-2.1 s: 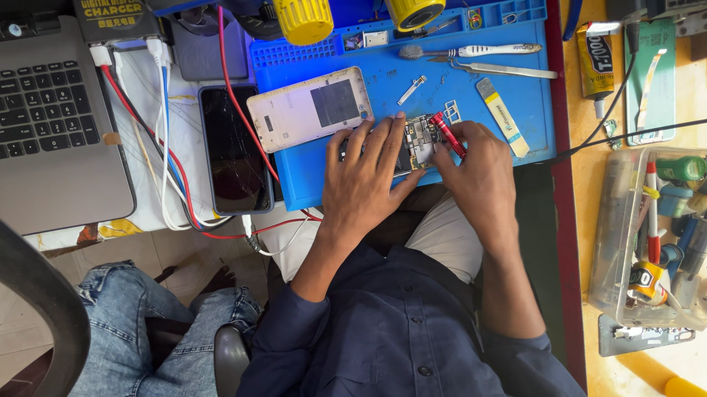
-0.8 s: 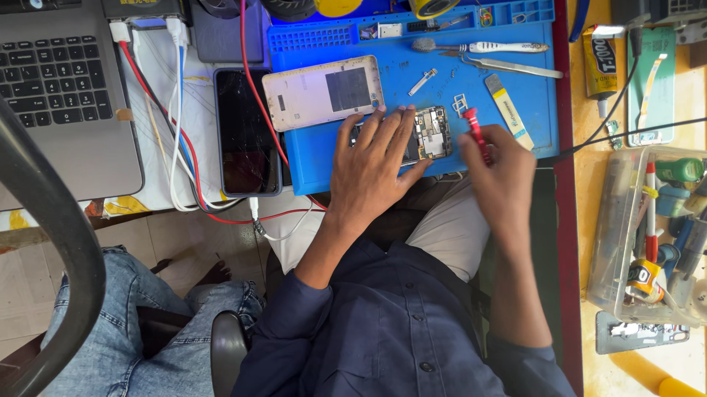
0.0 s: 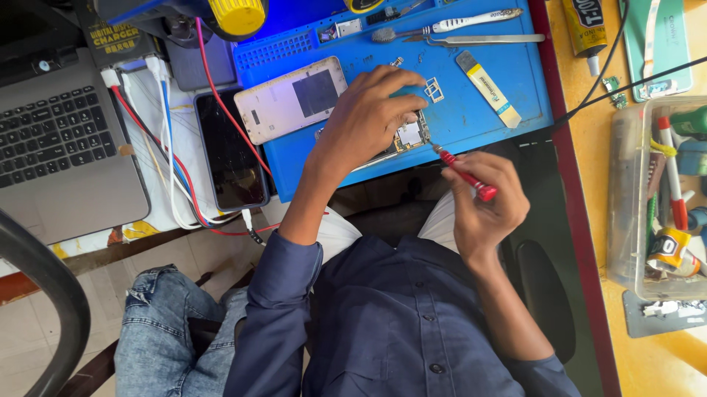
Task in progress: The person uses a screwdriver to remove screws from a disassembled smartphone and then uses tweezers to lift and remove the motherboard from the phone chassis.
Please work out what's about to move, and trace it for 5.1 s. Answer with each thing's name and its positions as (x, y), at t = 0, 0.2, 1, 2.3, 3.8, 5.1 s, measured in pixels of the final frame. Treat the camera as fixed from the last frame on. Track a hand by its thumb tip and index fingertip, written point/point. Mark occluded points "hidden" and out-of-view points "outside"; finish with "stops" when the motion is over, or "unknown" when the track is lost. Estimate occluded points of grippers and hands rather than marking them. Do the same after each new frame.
red screwdriver: (461, 172) (450, 173) (437, 107) (414, 183) (418, 189) (476, 170)
opened smartphone chassis: (389, 143) (389, 143) (389, 143) (389, 143) (368, 131) (368, 138)
green phone motherboard: (411, 131) (411, 131) (411, 131) (411, 131) (409, 116) (415, 130)
left hand: (414, 121)/(424, 105) (413, 122)/(422, 106) (401, 114)/(424, 105) (411, 119)/(425, 106) (414, 130)/(419, 129) (418, 142)/(420, 93)
right hand: (446, 166)/(463, 163) (435, 167)/(450, 162) (424, 114)/(444, 111) (408, 194)/(408, 183) (415, 208)/(411, 201) (462, 159)/(470, 152)

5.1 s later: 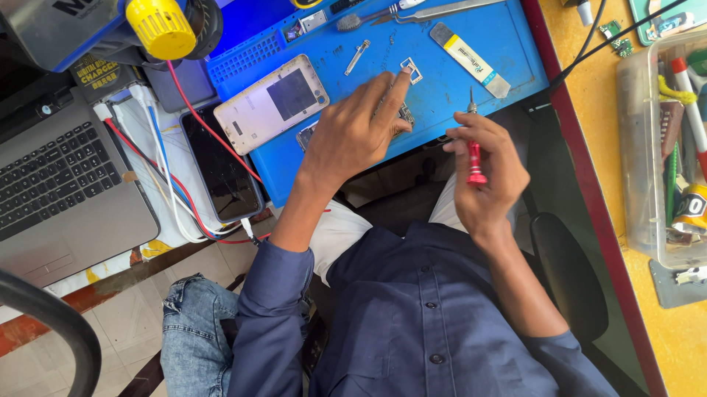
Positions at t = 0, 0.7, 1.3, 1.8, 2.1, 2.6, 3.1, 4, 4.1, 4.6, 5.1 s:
red screwdriver: (474, 146) (457, 41) (406, 124) (428, 98) (469, 71) (452, 88) (401, 59) (339, 49) (340, 51) (267, 82) (366, 102)
gold phone back cover: (272, 104) (272, 104) (272, 104) (272, 104) (272, 104) (272, 104) (272, 104) (278, 100) (279, 98) (286, 95) (220, 146)
black plastic motherboard cover: (404, 108) (404, 108) (404, 108) (423, 76) (426, 94) (380, 81) (264, 105) (294, 89) (294, 87) (299, 88) (229, 135)
white SIM card tray: (411, 71) (411, 71) (411, 71) (411, 71) (411, 71) (411, 71) (416, 64) (294, 101) (294, 101) (301, 96) hidden
left hand: (412, 124)/(405, 73) (413, 133)/(390, 100) (405, 141)/(390, 88) (413, 144)/(396, 76) (406, 123)/(394, 69) (361, 79)/(363, 64) (260, 108)/(252, 95) (318, 98)/(286, 75) (323, 97)/(284, 70) (325, 109)/(266, 58) (272, 152)/(191, 127)
right hand: (458, 136)/(465, 128) (453, 109)/(460, 93) (429, 138)/(413, 114) (448, 86)/(447, 83) (467, 93)/(460, 90) (447, 90)/(445, 90) (425, 63)/(443, 55) (389, 41)/(380, 20) (393, 42)/(382, 25) (333, 53)/(326, 42) (431, 52)/(434, 38)

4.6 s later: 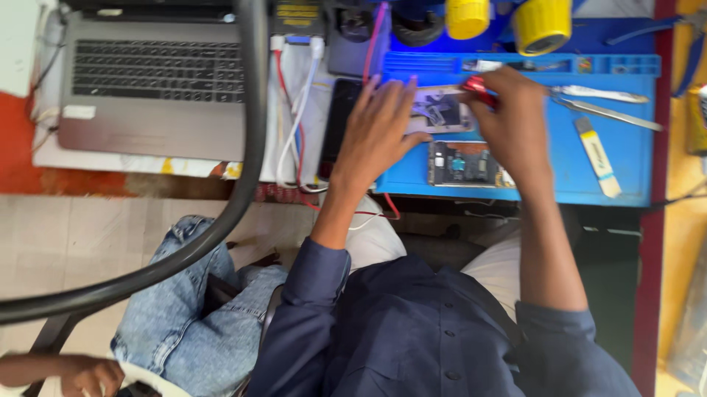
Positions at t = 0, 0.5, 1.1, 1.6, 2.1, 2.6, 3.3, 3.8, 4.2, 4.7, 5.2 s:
red screwdriver: (479, 90) (574, 141) (562, 136) (589, 140) stops
opened smartphone chassis: (473, 164) (473, 164) (473, 164) (473, 164) (479, 168) (489, 135) (484, 136) stops
green phone motherboard: (503, 173) (503, 173) (503, 173) (503, 173) (501, 158) (508, 107) (495, 104) stops
gold phone back cover: (425, 110) (354, 120) (214, 128) stops
black plastic motherboard cover: (435, 110) (365, 115) (236, 121) stops
white SIM card tray: (432, 117) hidden hidden (232, 133) stops
left hand: (428, 138)/(412, 76) (372, 149)/(323, 94) (210, 151)/(184, 118) (366, 186)/(349, 148) (465, 198)/(467, 145) (470, 130)/(476, 121) (447, 115)/(476, 110) stops
right hand: (469, 100)/(469, 89) (550, 139)/(558, 130) (570, 148)/(565, 136) (517, 189)/(526, 174) (502, 185)/(522, 168) (502, 143)/(535, 111) (501, 141)/(520, 117) (519, 135)/(528, 120) (505, 141)/(511, 125) (499, 125)/(494, 117) (497, 129)/(493, 120)

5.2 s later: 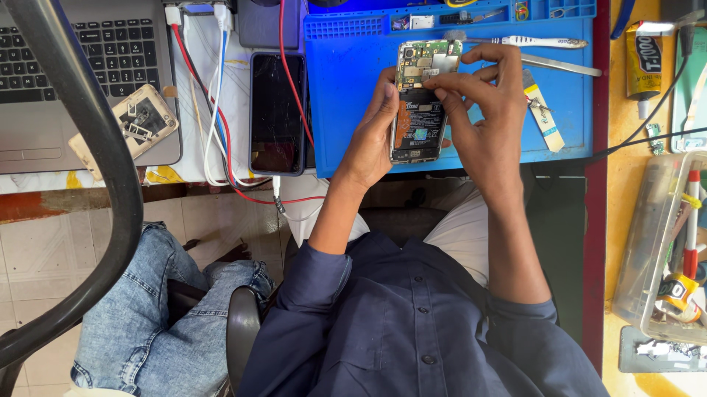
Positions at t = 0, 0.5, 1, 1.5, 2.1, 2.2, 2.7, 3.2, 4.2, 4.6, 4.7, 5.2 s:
left hand: (387, 84)/(417, 72) (391, 80)/(420, 66) (392, 82)/(421, 77) (393, 88)/(414, 76) (390, 86)/(419, 79) (388, 87)/(416, 80) (378, 82)/(402, 70) (380, 82)/(408, 74) (385, 89)/(407, 79) (380, 88)/(407, 81) stops
right hand: (440, 90)/(434, 81) (438, 91)/(435, 85) (438, 86)/(437, 77) (434, 91)/(428, 89) (452, 89)/(446, 77) (451, 92)/(445, 80) (441, 93)/(431, 78) (445, 82)/(436, 78) (436, 107)/(429, 85) (441, 103)/(433, 86) (445, 95)/(438, 85) (438, 95)/(440, 86)

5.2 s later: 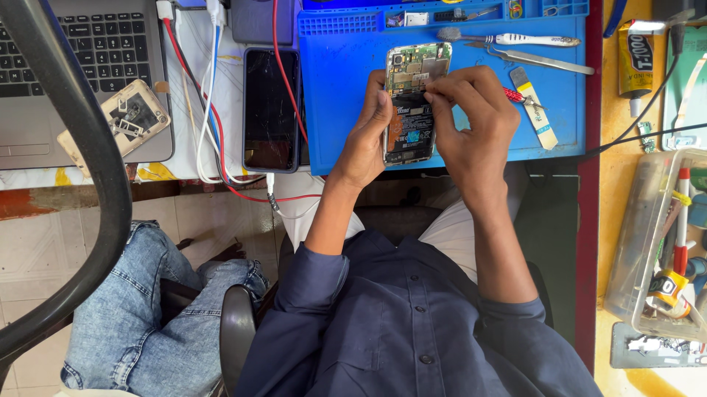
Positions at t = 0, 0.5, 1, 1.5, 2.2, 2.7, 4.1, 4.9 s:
opened smartphone chassis: (414, 105) (409, 106) (405, 110) (407, 111) (418, 113) (421, 116) (429, 117) (428, 114)
green phone motherboard: (418, 68) (412, 67) (408, 75) (410, 76) (424, 80) (432, 86) (440, 89) (439, 85)
curved metal tweezers: (541, 61) (541, 61) (541, 61) (528, 61) (517, 61) (501, 69) (485, 74) (497, 84)
left hand: (379, 92)/(406, 80) (380, 89)/(402, 69) (404, 91)/(418, 80) (405, 94)/(425, 83) (422, 98)/(438, 88) (428, 106)/(442, 91) (436, 108)/(449, 96) (435, 106)/(448, 91)
right hand: (432, 92)/(434, 83) (432, 109)/(426, 93) (461, 132)/(456, 111) (537, 71)/(537, 61) (524, 63)/(526, 54) (501, 76)/(496, 64) (492, 79)/(488, 70) (510, 86)/(500, 75)

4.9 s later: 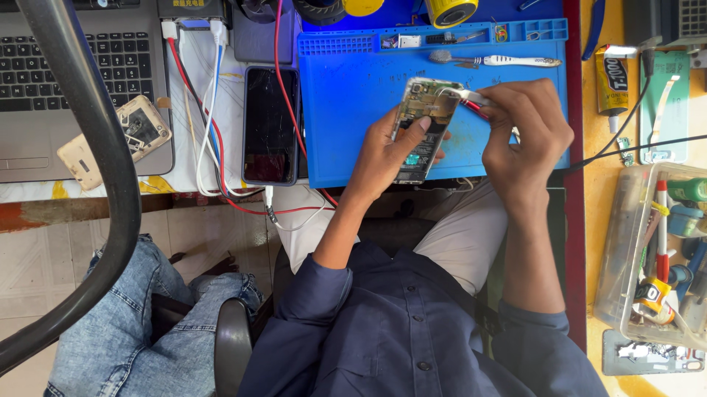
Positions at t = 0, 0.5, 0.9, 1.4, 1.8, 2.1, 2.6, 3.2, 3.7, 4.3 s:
opened smartphone chassis: (421, 130) (424, 133) (423, 134) (422, 131) (421, 128) (419, 126) (415, 131) (363, 119) stops
green phone motherboard: (431, 103) (435, 106) (434, 106) (431, 109) (427, 116) (427, 130) (426, 141) (470, 131) (437, 174) (408, 204)
curved metal tweezers: (486, 103) (482, 97) (483, 97) (481, 107) (476, 120) (460, 139) (452, 195) (524, 172) (463, 234) (477, 204)
left hand: (428, 122)/(439, 108) (430, 123)/(441, 112) (430, 124)/(441, 112) (428, 123)/(436, 102) (426, 126)/(430, 101) (416, 130)/(418, 99) (419, 128)/(416, 89) (373, 117)/(362, 81) (408, 175)/(412, 148) (403, 197)/(401, 186)
right hand: (498, 104)/(489, 94) (488, 100)/(480, 90) (492, 100)/(482, 89) (484, 107)/(480, 99) (459, 117)/(466, 107) (460, 139)/(459, 131) (442, 153)/(448, 148) (469, 150)/(478, 160) (465, 185)/(460, 178) (423, 203)/(427, 188)

